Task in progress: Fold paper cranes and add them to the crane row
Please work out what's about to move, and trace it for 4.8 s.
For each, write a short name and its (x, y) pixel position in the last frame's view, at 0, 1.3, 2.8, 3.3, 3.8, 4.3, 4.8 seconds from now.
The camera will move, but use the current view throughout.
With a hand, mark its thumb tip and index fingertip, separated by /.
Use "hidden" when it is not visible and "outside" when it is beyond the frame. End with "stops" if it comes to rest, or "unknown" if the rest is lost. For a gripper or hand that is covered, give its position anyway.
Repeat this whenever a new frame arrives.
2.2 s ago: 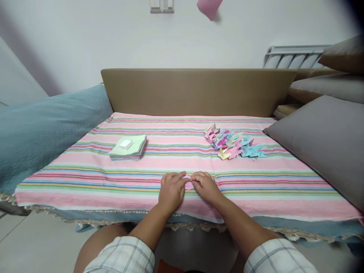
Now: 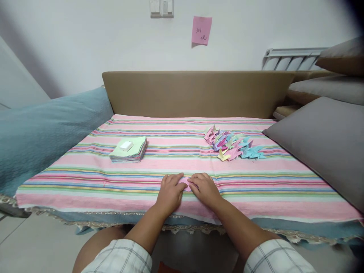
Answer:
left hand: (183, 189)/(188, 188) (186, 191)/(189, 189) (181, 181)/(177, 169) (189, 196)/(193, 185) (191, 199)/(193, 185) (193, 200)/(194, 184) (192, 191)/(193, 184)
right hand: (190, 184)/(187, 181) (191, 186)/(187, 184) (190, 182)/(193, 187) (191, 181)/(197, 184) (193, 174)/(200, 181) (196, 172)/(196, 172) (199, 184)/(195, 184)

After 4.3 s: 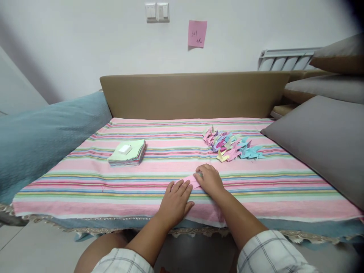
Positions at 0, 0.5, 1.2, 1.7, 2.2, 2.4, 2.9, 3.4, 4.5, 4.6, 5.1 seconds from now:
left hand: (193, 203)/(194, 187) (192, 194)/(193, 187) (191, 186)/(188, 188) (188, 184)/(186, 187) (188, 185)/(185, 187) (187, 184)/(188, 183) (186, 186)/(192, 185) (186, 187)/(192, 184) (199, 203)/(194, 186) (198, 201)/(194, 187) (184, 190)/(190, 189)
right hand: (195, 174)/(196, 174) (198, 186)/(195, 186) (197, 185)/(197, 188) (196, 183)/(199, 187) (196, 183)/(197, 185) (197, 184)/(196, 183) (198, 184)/(196, 184) (199, 184)/(195, 183) (197, 186)/(191, 185) stops

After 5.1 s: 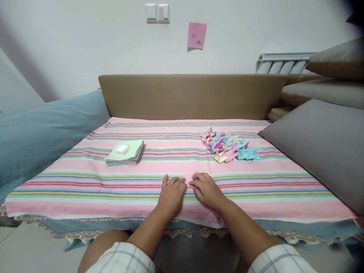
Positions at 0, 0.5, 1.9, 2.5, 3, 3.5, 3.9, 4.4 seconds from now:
left hand: (182, 190)/(188, 189) (180, 189)/(185, 187) (182, 184)/(184, 186) (182, 183)/(184, 183) (182, 185)/(180, 187) (181, 184)/(180, 187) (180, 184)/(183, 179) (180, 184)/(185, 184)
right hand: (195, 187)/(189, 185) (192, 189)/(189, 185) (188, 183)/(190, 187) (191, 183)/(189, 183) (190, 184)/(189, 186) (187, 183)/(190, 186) (191, 183)/(185, 178) (190, 183)/(185, 179)

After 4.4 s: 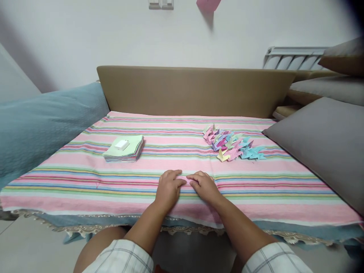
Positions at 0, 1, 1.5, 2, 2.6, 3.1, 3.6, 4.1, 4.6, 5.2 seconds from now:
left hand: (181, 183)/(186, 183) (182, 189)/(189, 186) (182, 189)/(188, 185) (183, 188)/(189, 185) (178, 188)/(186, 184) (178, 189)/(187, 186) (179, 187)/(182, 186) (185, 186)/(186, 184) (184, 183)/(186, 182) (180, 184)/(178, 165)
right hand: (191, 182)/(186, 177) (190, 178)/(187, 175) (188, 179)/(186, 177) (190, 182)/(186, 183) (189, 184)/(185, 184) (192, 186)/(190, 186) (194, 186)/(191, 186) (192, 187)/(189, 186) (189, 184)/(188, 183) (189, 180)/(188, 180)

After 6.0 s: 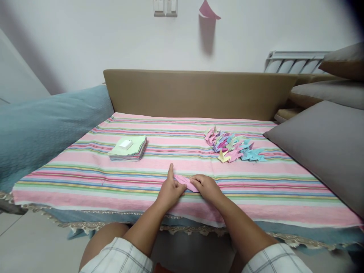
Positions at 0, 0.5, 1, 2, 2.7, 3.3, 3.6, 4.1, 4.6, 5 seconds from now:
pink origami paper: (187, 183) (189, 184) (188, 184) (189, 185) (189, 185) (193, 186) (195, 186) (195, 186) (195, 186) (193, 178)
left hand: (185, 185)/(171, 165) (188, 193)/(189, 193) (189, 191)/(190, 190) (187, 185)/(187, 186) (183, 187)/(189, 190) (185, 195)/(192, 190) (185, 195)/(192, 189) (185, 194)/(192, 189) (190, 188)/(191, 188) (189, 176)/(191, 177)
right hand: (191, 180)/(188, 182) (191, 181)/(189, 181) (191, 184)/(190, 184) (192, 186)/(192, 188) (193, 192)/(190, 190) (200, 193)/(199, 195) (210, 190)/(210, 195) (202, 189)/(199, 189) (202, 193)/(198, 189) (197, 183)/(195, 173)

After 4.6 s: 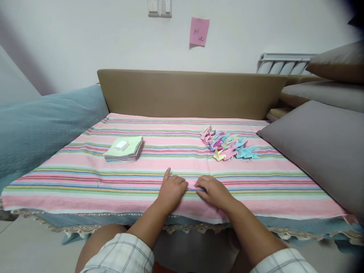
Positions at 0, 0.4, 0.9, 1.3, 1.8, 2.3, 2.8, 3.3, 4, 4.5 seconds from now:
pink origami paper: (192, 185) (189, 177) (188, 181) (188, 184) (188, 186) (189, 190) (189, 192) (188, 194) (190, 196) (184, 187)
left hand: (187, 186)/(188, 187) (185, 175)/(188, 176) (186, 178)/(188, 179) (188, 179)/(188, 181) (189, 180)/(187, 183) (192, 184)/(188, 188) (193, 186)/(191, 188) (194, 187)/(188, 192) (194, 190)/(191, 195) (188, 181)/(185, 183)
right hand: (199, 191)/(195, 187) (194, 182)/(192, 172) (189, 179)/(186, 176) (189, 180)/(185, 179) (188, 180)/(186, 182) (189, 179)/(190, 183) (190, 179)/(189, 185) (188, 180)/(189, 182) (189, 179)/(191, 186) (186, 185)/(187, 181)

